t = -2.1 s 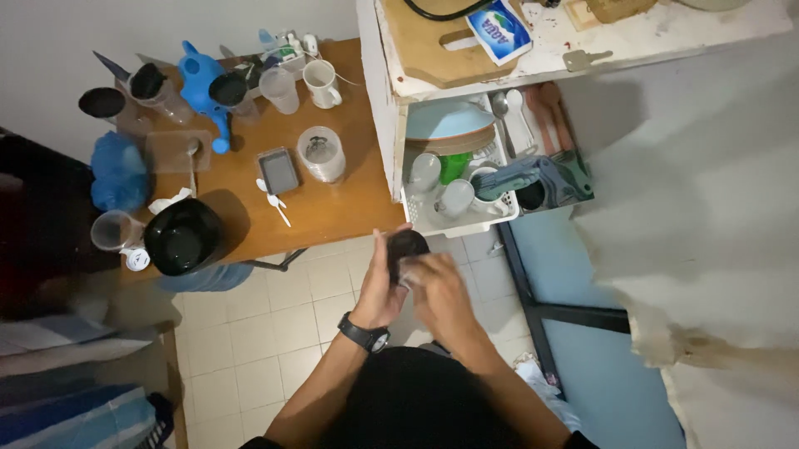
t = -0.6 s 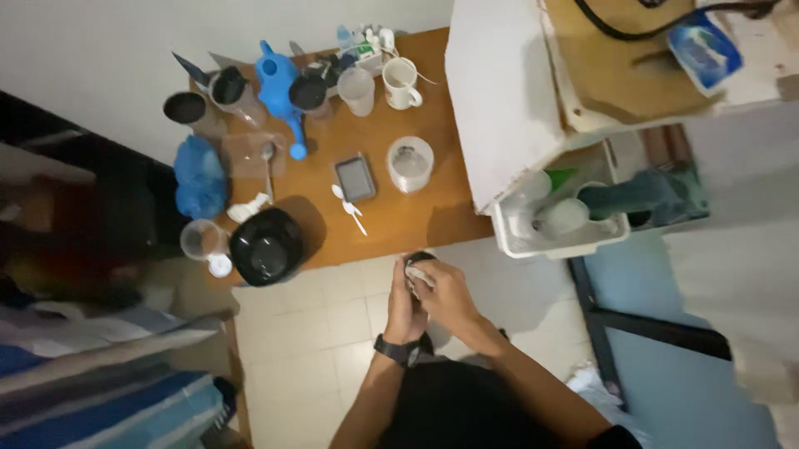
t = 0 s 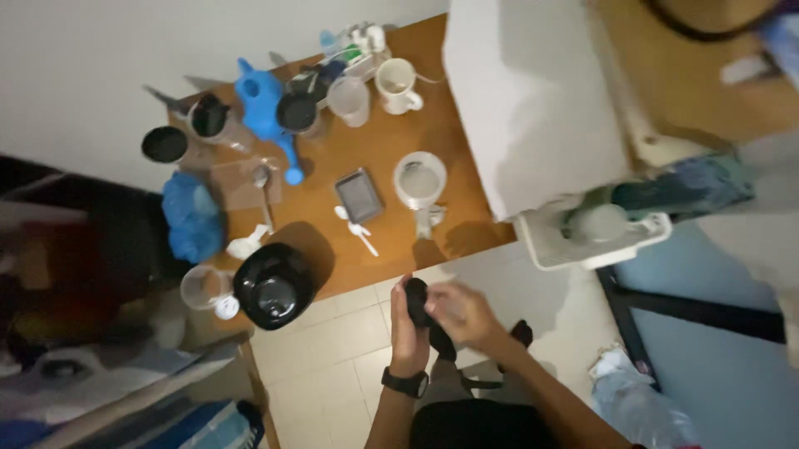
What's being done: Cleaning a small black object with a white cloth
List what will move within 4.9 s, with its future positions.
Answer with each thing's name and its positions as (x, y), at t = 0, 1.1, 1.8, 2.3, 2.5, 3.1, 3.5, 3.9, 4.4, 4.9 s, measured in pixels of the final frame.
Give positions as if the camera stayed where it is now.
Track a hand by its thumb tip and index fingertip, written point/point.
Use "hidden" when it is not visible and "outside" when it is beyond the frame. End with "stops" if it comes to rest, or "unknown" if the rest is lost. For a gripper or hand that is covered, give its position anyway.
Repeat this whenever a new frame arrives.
round black lid: (417, 302) (719, 270) (695, 199) (675, 194) (679, 193) (674, 194) (667, 197) stops
left hand: (396, 289)/(411, 277) (683, 276)/(662, 261) (654, 252)/(617, 228) (660, 246)/(627, 219) (659, 247)/(626, 219) (662, 248)/(626, 220) (645, 267)/(631, 251) (561, 318)/(563, 308) (323, 380)/(316, 364) (273, 317)/(243, 309)
right hand: (432, 309)/(426, 292) (732, 296)/(754, 251) (678, 220)/(723, 190) (654, 210)/(697, 178) (659, 208)/(700, 177) (667, 208)/(688, 186) (701, 236)/(707, 220) (614, 340)/(601, 336) (344, 345)/(348, 339) (272, 285)/(279, 270)

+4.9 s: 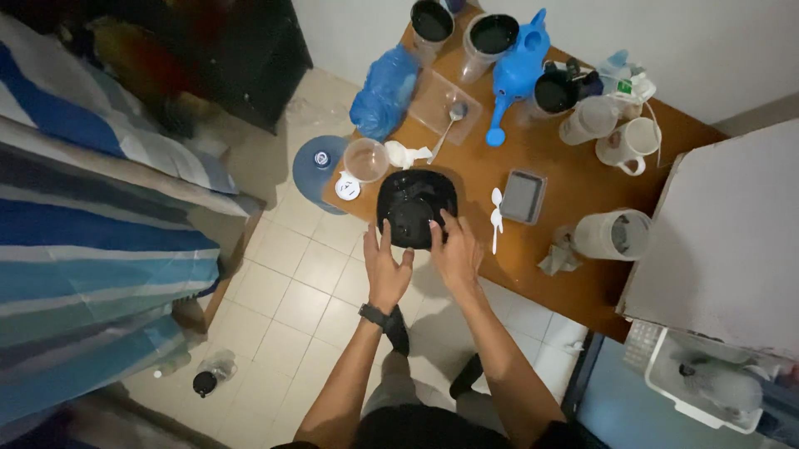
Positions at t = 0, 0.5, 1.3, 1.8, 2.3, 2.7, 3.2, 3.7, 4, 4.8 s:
round black lid: (411, 222) (408, 223) (483, 272) (510, 288) (524, 284) (561, 308) (612, 390) outside outside outside
crumpled white cloth: (558, 257) (558, 257) (558, 257) (559, 264) (515, 296) (554, 314) (599, 384) outside outside outside
left hand: (409, 245)/(386, 216) (404, 245)/(385, 217) (475, 247)/(485, 247) (497, 257)/(504, 266) (515, 259)/(524, 264) (559, 288)/(567, 289) (619, 355)/(615, 357) (667, 414)/(660, 431) (676, 429)/(663, 429) outside
right hand: (435, 221)/(441, 212) (428, 221)/(431, 216) (497, 271)/(501, 270) (545, 264)/(557, 257) (510, 311)/(516, 293) (557, 323)/(547, 314) (615, 402)/(613, 389) outside outside outside

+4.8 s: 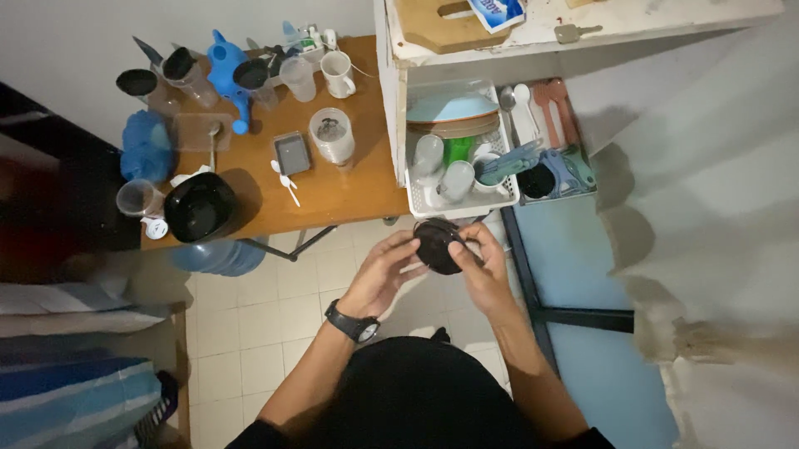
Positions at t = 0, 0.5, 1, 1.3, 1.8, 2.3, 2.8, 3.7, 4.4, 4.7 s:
round black lid: (437, 246) (423, 237) (401, 222) (411, 238) (381, 226) (360, 232) (347, 267) (343, 244) (276, 222) (279, 228)
crumpled white cloth: (473, 248) (443, 219) (419, 233) (433, 215) (378, 248) (373, 242) (370, 236) (364, 243) (354, 227) (332, 197)
left hand: (417, 240)/(427, 238) (417, 245)/(413, 238) (391, 228)/(390, 233) (398, 241)/(394, 239) (362, 234)/(363, 250) (347, 244)/(350, 255) (343, 251)/(352, 261) (334, 253)/(340, 252) (276, 232)/(283, 231) (279, 240)/(288, 239)
right hand: (452, 244)/(458, 244) (438, 214)/(430, 202) (428, 242)/(413, 223) (436, 214)/(420, 199) (374, 263)/(358, 256) (361, 265)/(344, 259) (373, 239)/(355, 228) (329, 282)/(327, 290) (359, 220)/(355, 210) (351, 210)/(366, 196)

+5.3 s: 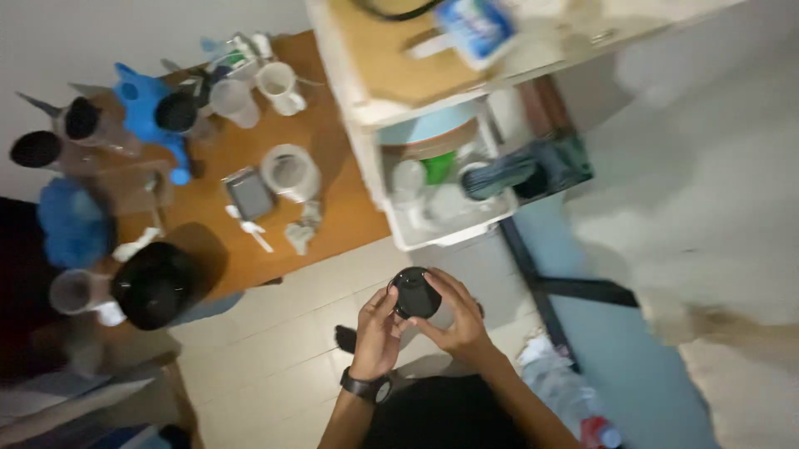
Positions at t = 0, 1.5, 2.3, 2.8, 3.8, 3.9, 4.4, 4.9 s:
round black lid: (416, 293) (569, 172) (554, 164) (554, 164) hidden hidden hidden hidden
left hand: (394, 289)/(403, 288) (518, 208)/(511, 203) (507, 221)/(498, 217) (518, 216)/(501, 215) (336, 315)/(336, 306) (308, 318)/(308, 309) (199, 356)/(197, 345) (162, 322)/(129, 316)
right hand: (413, 317)/(427, 275) (543, 195)/(561, 174) (563, 212)/(564, 209) (540, 210)/(533, 199) (392, 320)/(385, 314) (360, 320)/(353, 314) (248, 316)/(250, 312) (164, 295)/(171, 276)

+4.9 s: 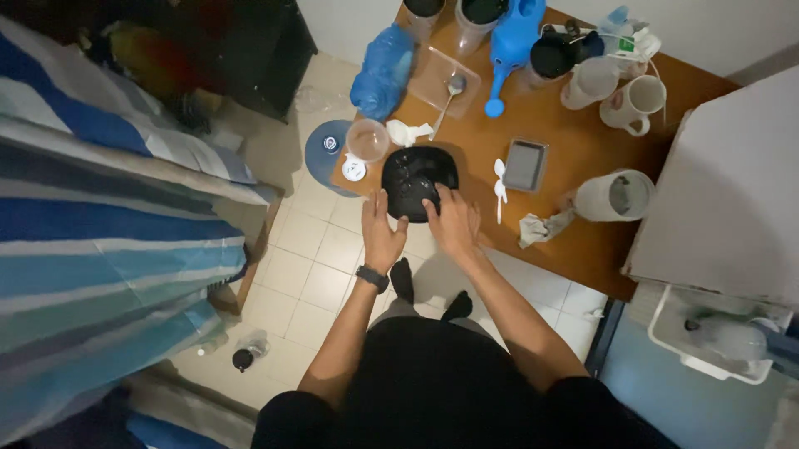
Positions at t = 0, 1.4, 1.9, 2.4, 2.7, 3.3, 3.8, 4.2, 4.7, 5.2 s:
round black lid: (416, 197) (446, 209) (487, 241) (511, 262) (556, 329) (632, 404) (620, 382) (592, 365) (595, 364) (627, 412)
crumpled white cloth: (543, 227) (543, 227) (538, 225) (571, 259) (592, 329) (672, 417) (655, 396) (622, 375) (614, 373) (662, 406)
left hand: (404, 215)/(384, 189) (432, 185)/(438, 178) (489, 214)/(506, 220) (513, 225)/(521, 240) (570, 298)/(574, 309) (668, 374)/(666, 389) (657, 347)/(657, 366) (620, 330)/(621, 346) (617, 333)/(632, 355) (636, 394)/(633, 396)
right hand: (427, 199)/(436, 185) (466, 204)/(465, 202) (533, 238)/(544, 228) (574, 277)/(580, 269) (591, 341)/(588, 337) (676, 428)/(664, 422) (661, 411)/(651, 405) (631, 390)/(618, 383) (597, 400)/(603, 383) (659, 387)/(642, 389)

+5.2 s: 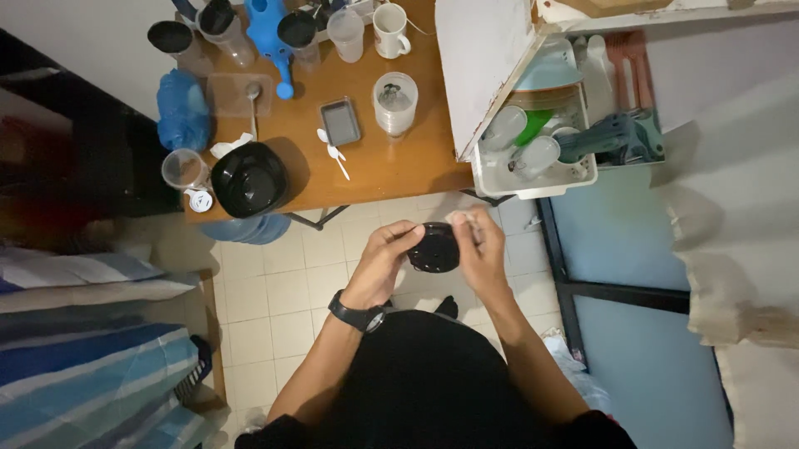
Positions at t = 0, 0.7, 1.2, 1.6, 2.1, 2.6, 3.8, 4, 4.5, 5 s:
round black lid: (433, 247) (424, 245) (419, 226) (412, 212) (425, 216) (423, 208) (406, 225) (392, 217) (377, 236) (346, 207)
crumpled white cloth: (474, 229) (429, 215) (428, 190) (435, 201) (436, 190) (402, 208) (397, 219) (395, 229) (373, 205) (342, 211)
left hand: (428, 227)/(436, 232) (426, 219)/(435, 221) (406, 216)/(418, 217) (384, 201)/(396, 199) (402, 213)/(410, 213) (399, 221)/(400, 214) (391, 199)/(419, 197) (377, 188)/(401, 191) (372, 198)/(392, 205) (340, 183)/(357, 188)
right hand: (457, 215)/(451, 225) (433, 211)/(427, 202) (432, 201)/(425, 185) (438, 209)/(437, 194) (447, 199)/(436, 184) (415, 241)/(399, 235) (405, 225)/(385, 219) (409, 241)/(383, 241) (386, 223)/(369, 214) (352, 231)/(337, 218)

